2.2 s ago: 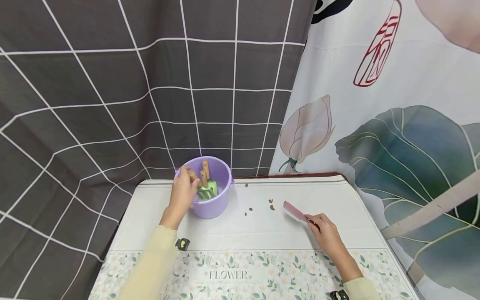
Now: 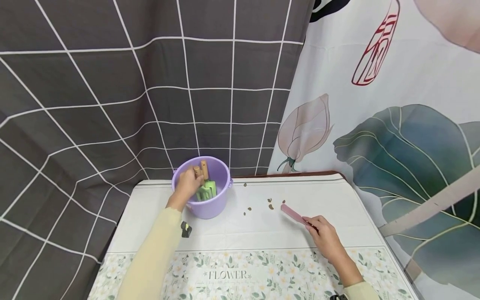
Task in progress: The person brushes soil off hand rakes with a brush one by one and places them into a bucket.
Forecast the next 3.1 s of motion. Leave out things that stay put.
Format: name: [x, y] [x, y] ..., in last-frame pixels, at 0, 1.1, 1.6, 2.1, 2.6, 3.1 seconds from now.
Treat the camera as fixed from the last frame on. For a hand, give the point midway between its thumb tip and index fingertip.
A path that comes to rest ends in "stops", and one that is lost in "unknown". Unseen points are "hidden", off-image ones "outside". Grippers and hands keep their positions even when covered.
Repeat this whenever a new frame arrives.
pink brush: [300, 219] [301, 221] [302, 224] [302, 235] [298, 246] [294, 252]
left hand: [201, 175] [185, 199] [190, 225] [206, 232] [213, 236] [212, 237]
right hand: [309, 223] [311, 226] [310, 230] [310, 240] [305, 250] [300, 259]

